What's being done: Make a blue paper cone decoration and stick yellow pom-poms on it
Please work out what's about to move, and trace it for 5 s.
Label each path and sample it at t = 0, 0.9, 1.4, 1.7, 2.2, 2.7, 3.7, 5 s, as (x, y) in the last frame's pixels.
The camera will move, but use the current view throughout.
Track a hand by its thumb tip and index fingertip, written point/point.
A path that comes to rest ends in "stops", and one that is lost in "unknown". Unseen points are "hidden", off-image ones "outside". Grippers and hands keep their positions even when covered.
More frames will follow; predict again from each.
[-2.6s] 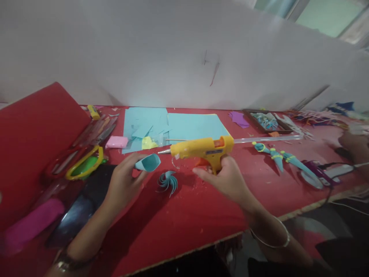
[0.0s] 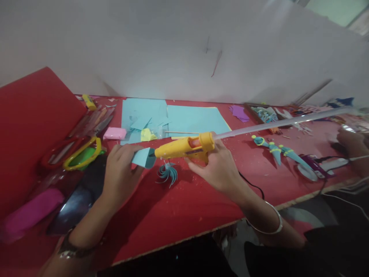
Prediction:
left hand: (140, 156)/(148, 153) (144, 156)/(147, 154) (146, 155)/(147, 154) (145, 156)/(148, 153) (152, 161)/(150, 158) (151, 163)/(151, 157) (142, 162)/(145, 157) (150, 164)/(150, 158)
right hand: (190, 157)/(191, 143) (196, 161)/(191, 150) (196, 162)/(187, 152) (196, 158)/(187, 146) (182, 160)/(182, 140) (191, 157)/(185, 143) (198, 160)/(189, 149) (196, 158)/(192, 150)

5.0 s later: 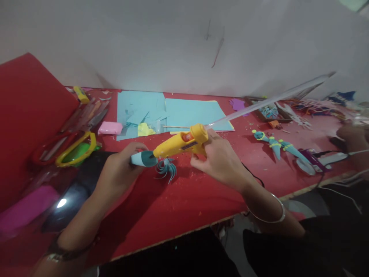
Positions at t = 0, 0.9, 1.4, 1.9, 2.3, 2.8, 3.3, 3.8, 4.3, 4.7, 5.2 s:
yellow hot glue gun: (184, 142) (199, 133) (253, 136) (255, 141) stops
blue paper cone: (143, 159) (145, 157) (142, 152) (141, 150) (139, 147) (143, 147) (150, 153) stops
left hand: (148, 160)/(147, 154) (149, 162)/(148, 159) (144, 158)/(141, 157) (141, 156)/(139, 156) (141, 155)/(138, 148) (140, 155)/(142, 147) (145, 160)/(147, 148) (146, 155)/(152, 142) (148, 158)/(155, 146) (170, 185)/(172, 155) (170, 177)/(171, 154)
right hand: (195, 154)/(191, 145) (201, 141)/(201, 134) (249, 143)/(251, 138) (251, 152)/(259, 148) (210, 166)/(206, 157) (167, 168)/(161, 169) (167, 171)/(162, 171) (167, 172)/(162, 171) (164, 173)/(158, 173) (167, 172)/(163, 174) (169, 167)/(166, 171)

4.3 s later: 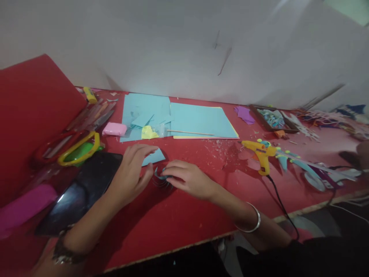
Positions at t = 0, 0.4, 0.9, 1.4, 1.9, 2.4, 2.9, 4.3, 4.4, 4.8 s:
curled blue paper swirl: (162, 177) (167, 179) (168, 178) (165, 180) (168, 175) (170, 178) (171, 178) (167, 179) (167, 180) (162, 174)
left hand: (150, 162)/(158, 150) (171, 192)/(175, 160) (172, 184)/(174, 159) (171, 188)/(171, 163) (167, 182)/(166, 163) (167, 183)/(170, 166) (169, 184)/(173, 163) (174, 187)/(172, 155) (175, 189)/(174, 156) (170, 182)/(173, 166)
right hand: (166, 179)/(159, 178) (169, 178)/(165, 180) (171, 173)/(168, 177) (177, 190)/(170, 160) (174, 189)/(165, 167) (170, 190)/(165, 173) (168, 191)/(163, 175) (168, 187)/(160, 174) (168, 189)/(160, 175) (167, 190)/(158, 166)

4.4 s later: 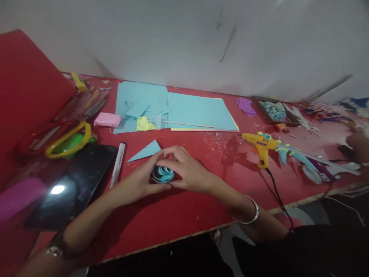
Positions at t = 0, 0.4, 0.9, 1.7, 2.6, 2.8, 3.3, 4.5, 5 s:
blue paper cone: (147, 151) (147, 151) (147, 151) (147, 151) (147, 151) (147, 151) (152, 148) (159, 163) (163, 165)
curled blue paper swirl: (163, 173) (158, 167) (160, 173) (159, 176) (165, 168) (164, 175) (173, 159) (177, 153) (173, 157)
left hand: (171, 182)/(170, 148) (166, 175)/(170, 159) (169, 179)/(174, 170) (168, 179)/(176, 169) (171, 178)/(176, 161) (169, 166)/(178, 161) (155, 154)/(153, 148) (159, 165)/(158, 159) (162, 168)/(159, 162)
right hand: (164, 183)/(155, 168) (162, 183)/(153, 159) (157, 181)/(150, 169) (154, 192)/(146, 171) (158, 187)/(152, 180) (159, 181)/(154, 175) (167, 163)/(165, 157) (177, 147)/(175, 147) (176, 150)/(172, 149)

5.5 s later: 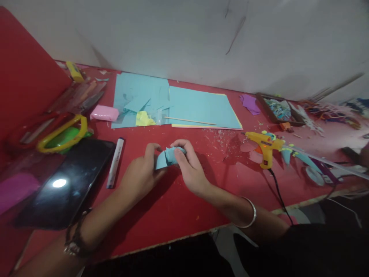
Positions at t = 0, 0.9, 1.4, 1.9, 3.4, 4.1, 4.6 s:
blue paper cone: (161, 161) (159, 158) (161, 161) (158, 161) (146, 154) stops
curled blue paper swirl: (172, 155) (173, 156) (176, 155) (173, 157) (172, 160) (170, 163) (167, 168)
left hand: (163, 164)/(159, 151) (162, 162)/(158, 140) (158, 164)/(156, 141) (159, 164)/(157, 141) (165, 161)/(169, 151) (175, 168)/(174, 149) (176, 169)/(179, 153)
right hand: (176, 149)/(172, 148) (175, 151)/(169, 153) (171, 154)/(168, 154) (170, 159)/(167, 157) (173, 147)/(171, 154) (171, 150)/(169, 154) (168, 156)/(166, 157)

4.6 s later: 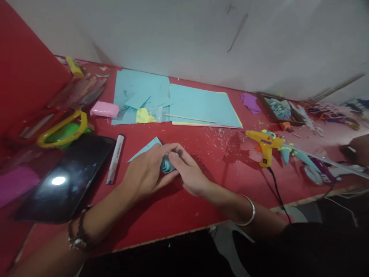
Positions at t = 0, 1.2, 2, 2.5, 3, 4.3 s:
curled blue paper swirl: (167, 164) (171, 164) (166, 156) (167, 159) (167, 158) (174, 146)
left hand: (176, 165)/(179, 150) (175, 167)/(175, 156) (163, 149)/(166, 156) (163, 144)/(171, 154) (162, 144)/(169, 152) (168, 160)/(166, 146)
right hand: (168, 153)/(166, 153) (171, 144)/(169, 152) (161, 168)/(158, 152) (161, 165)/(158, 157) (164, 164)/(158, 158) (175, 147)/(177, 142)

